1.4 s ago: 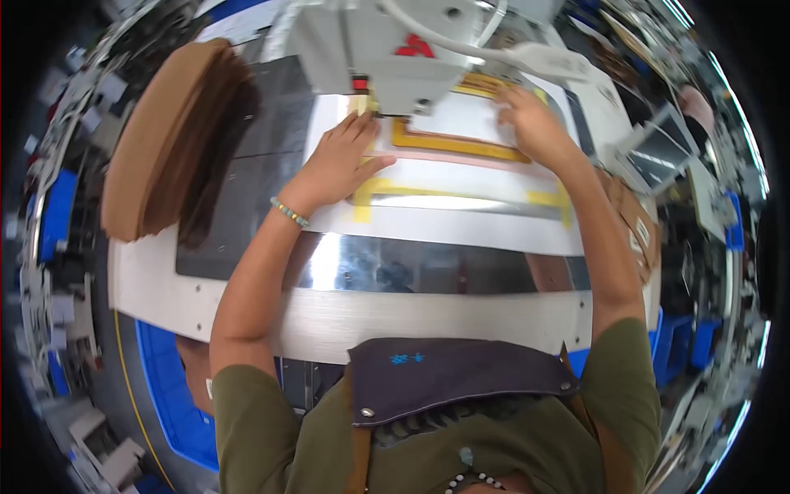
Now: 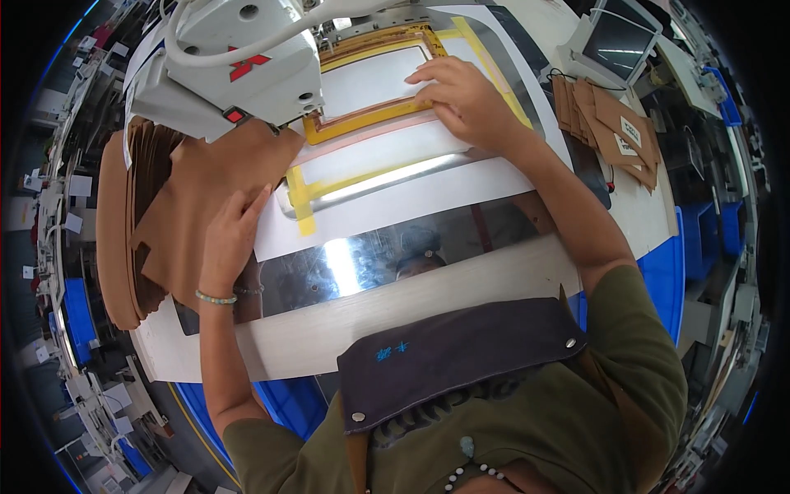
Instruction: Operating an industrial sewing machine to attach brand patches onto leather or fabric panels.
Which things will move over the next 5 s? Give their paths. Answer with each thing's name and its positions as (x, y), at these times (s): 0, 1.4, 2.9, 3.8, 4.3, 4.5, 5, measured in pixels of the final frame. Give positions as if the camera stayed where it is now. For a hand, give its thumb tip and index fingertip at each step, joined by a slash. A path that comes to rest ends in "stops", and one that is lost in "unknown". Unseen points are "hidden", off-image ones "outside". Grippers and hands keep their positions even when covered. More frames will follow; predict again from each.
large brown fabric panel: (210, 200) (384, 83) (393, 75) (404, 75) stops
brown pocket patch with white brand label: (621, 130) (621, 130) (621, 130) (621, 130) (646, 92) (490, 42) (368, 86)
left hand: (251, 215)/(271, 185) (286, 160)/(294, 142) (293, 175)/(292, 144) (276, 184)/(278, 158) (222, 163)/(226, 151) (252, 144)/(255, 129) (294, 125)/(296, 110)
right hand: (434, 96)/(427, 95) (497, 107)/(497, 108) (496, 123)/(496, 91) (586, 83)/(585, 67) (651, 90)/(647, 87) (511, 42)/(501, 35) (368, 82)/(357, 82)

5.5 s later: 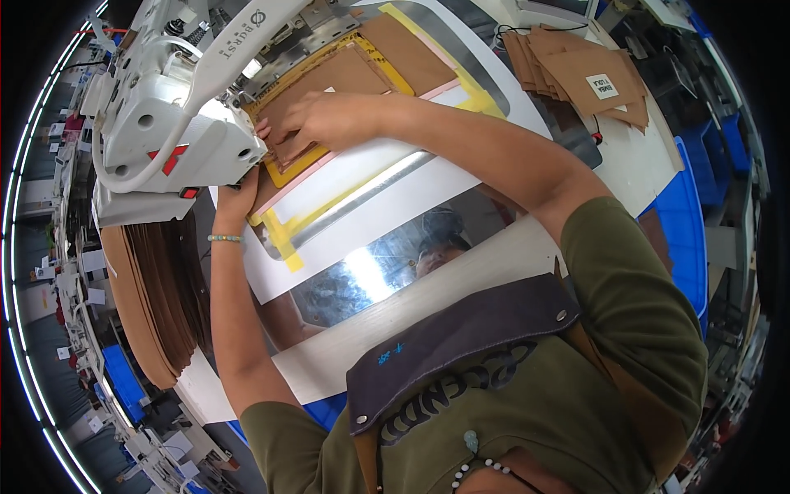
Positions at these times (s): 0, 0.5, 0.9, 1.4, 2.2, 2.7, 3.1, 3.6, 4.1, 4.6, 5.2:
large brown fabric panel: (339, 89) (339, 89) (339, 89) (339, 89) (339, 89) (339, 89) (356, 154) (349, 155) (326, 169) (299, 193) (274, 208)
brown pocket patch with white brand label: (323, 99) (318, 99) (317, 98) (316, 95) (334, 152) (349, 164) (350, 162) (342, 164) (319, 179) (289, 204) (261, 228)
left hand: (261, 154)/(268, 134) (261, 153)/(263, 129) (255, 153)/(263, 129) (247, 163)/(251, 151) (232, 193)/(228, 182) (256, 215)/(254, 190) (308, 208)/(312, 174) (317, 208)/(319, 172) (336, 199)/(333, 160) (329, 199)/(322, 166) (304, 204)/(298, 178)
right hand: (309, 146)/(285, 162) (308, 148)/(285, 163) (309, 143)/(285, 159) (303, 142)/(282, 155) (312, 146)/(286, 157) (347, 147)/(323, 154) (399, 127)/(380, 105) (392, 131)/(375, 104) (378, 144)/(360, 119) (345, 166)/(340, 140) (318, 187)/(305, 161)

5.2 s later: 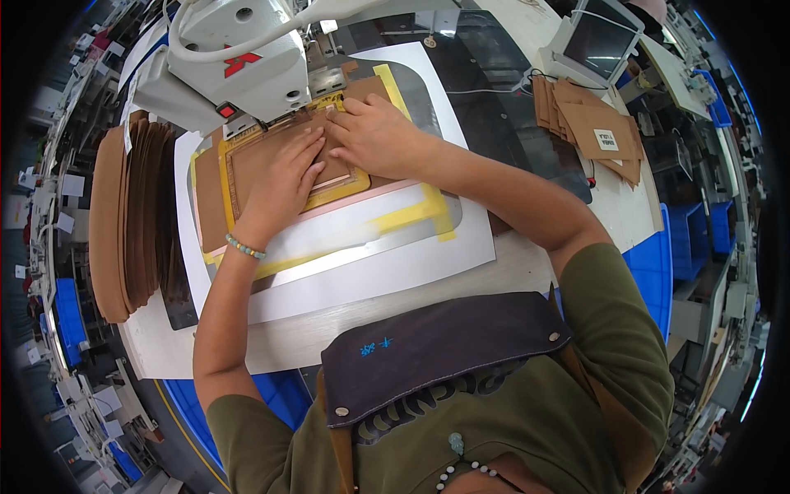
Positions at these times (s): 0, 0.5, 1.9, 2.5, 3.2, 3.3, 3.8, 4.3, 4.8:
large brown fabric panel: (294, 158) (278, 174) (273, 148) (271, 125) (272, 123) (271, 123) (298, 110) (351, 94) (295, 114)
brown pocket patch with white brand label: (291, 158) (267, 175) (259, 147) (260, 125) (268, 128) (268, 128) (268, 128) (333, 104) (224, 239)
left hand: (320, 166)/(322, 141) (303, 161)/(310, 139) (304, 201)/(311, 160) (299, 161)/(303, 130) (205, 142)/(203, 133) (196, 144)/(186, 135) (218, 120)/(205, 126) (261, 115)/(255, 109) (213, 135)/(217, 139)
right hand: (336, 156)/(332, 129) (357, 150)/(350, 126) (335, 198)/(326, 172) (343, 159)/(339, 148) (341, 151)/(341, 147) (386, 106)/(377, 100) (438, 107)/(428, 99) (335, 165)/(328, 144) (337, 165)/(341, 148)

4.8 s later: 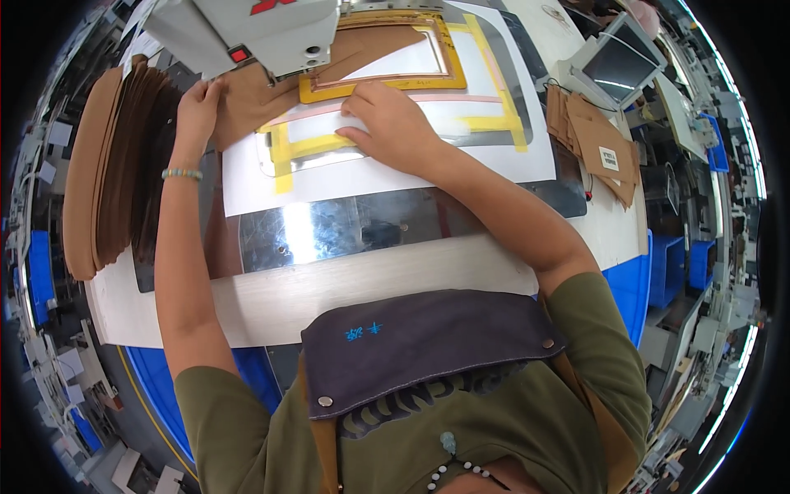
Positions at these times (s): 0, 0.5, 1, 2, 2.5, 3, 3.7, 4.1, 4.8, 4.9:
large brown fabric panel: (302, 77) (173, 244) (216, 391) hidden hidden hidden hidden hidden hidden hidden
brown pocket patch with white brand label: (210, 193) (162, 262) (220, 395) hidden hidden hidden hidden hidden hidden hidden
left hand: (212, 86)/(215, 91) (134, 320)/(125, 316) (222, 432)/(211, 432) (294, 140)/(296, 108) (314, 134)/(303, 97) (309, 130)/(300, 101) (306, 127)/(301, 97) (310, 127)/(302, 101) (108, 129)/(107, 127) (103, 144)/(101, 142)
right hand: (341, 133)/(347, 116) (358, 114)/(360, 107) (356, 112)/(353, 99) (388, 58)/(386, 57) (343, 84)/(348, 78) (428, 63)/(426, 59) (444, 67)/(435, 70) (368, 60)/(354, 66) (432, 62)/(417, 57) (431, 59)/(415, 54)

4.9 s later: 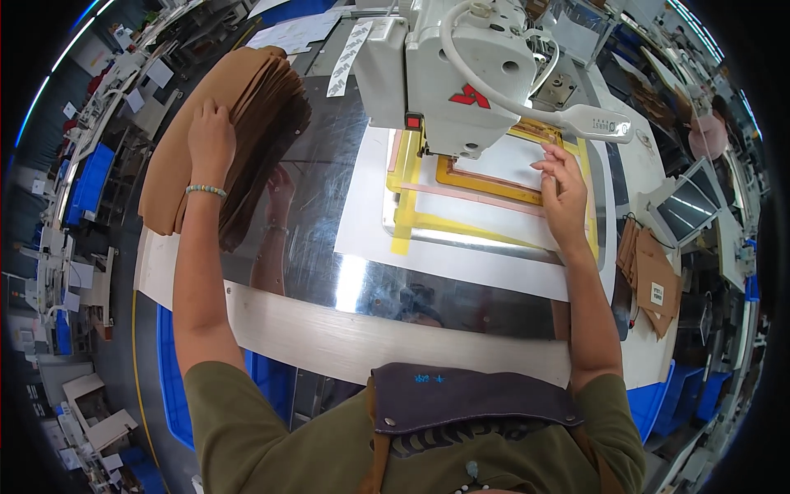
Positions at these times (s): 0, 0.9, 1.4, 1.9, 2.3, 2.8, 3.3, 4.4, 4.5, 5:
large brown fabric panel: (197, 136) (324, 175) (347, 175) (397, 168) (512, 164) (531, 176) (529, 171) (542, 174) stops
brown pocket patch with white brand label: (655, 285) (655, 285) (655, 285) (655, 285) (655, 285) (655, 285) (655, 285) (655, 285) (646, 276) (673, 226)
left hand: (227, 116)/(225, 112) (341, 200)/(368, 183) (269, 233)/(272, 224) (274, 206)/(293, 187) (391, 180)/(409, 167) (389, 193)/(408, 174) (394, 197)/(411, 173) (377, 187)/(395, 169) (377, 187)/(394, 169) (382, 182)/(396, 160)
right hand: (547, 178)/(537, 170) (511, 199)/(501, 189) (427, 216)/(428, 213) (480, 210)/(480, 207) (578, 228)/(577, 225) (585, 236)/(588, 220) (573, 241)/(581, 218) (626, 241)/(635, 224) (656, 259)/(661, 246) (672, 238)/(671, 233)

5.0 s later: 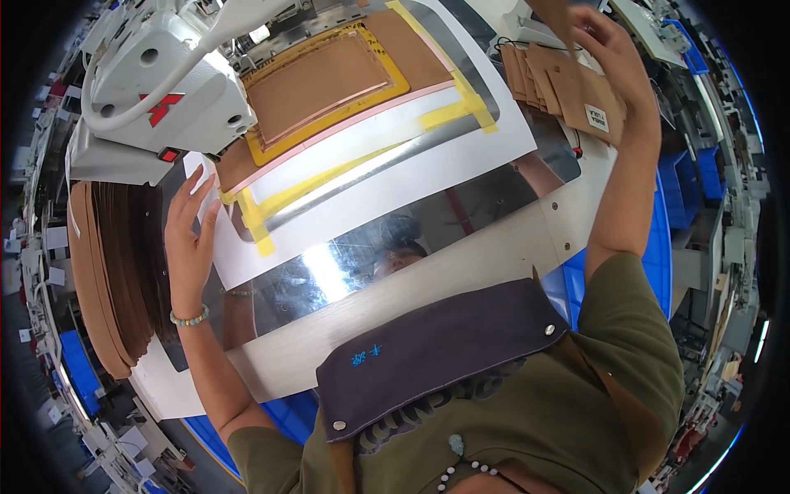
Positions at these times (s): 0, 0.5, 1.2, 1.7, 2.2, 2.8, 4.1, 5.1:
large brown fabric panel: (327, 86) (327, 86) (327, 86) (327, 86) (327, 86) (327, 86) (327, 86) (335, 137)
brown pocket patch with white brand label: (555, 22) (304, 89) (314, 83) (313, 83) (313, 86) (312, 82) (328, 142) (335, 140)
left hand: (216, 205)/(214, 177) (236, 157)/(233, 145) (245, 136)/(254, 111) (250, 125)/(255, 101) (230, 145)/(230, 130) (229, 138)/(231, 127) (228, 180)/(230, 167) (287, 183)/(293, 149)
right hand: (561, 35)/(556, 31) (316, 83)/(302, 83) (299, 121)/(270, 130) (298, 127)/(266, 138) (303, 124)/(268, 136) (298, 122)/(268, 133) (313, 145)/(282, 150) (388, 113)/(375, 95)

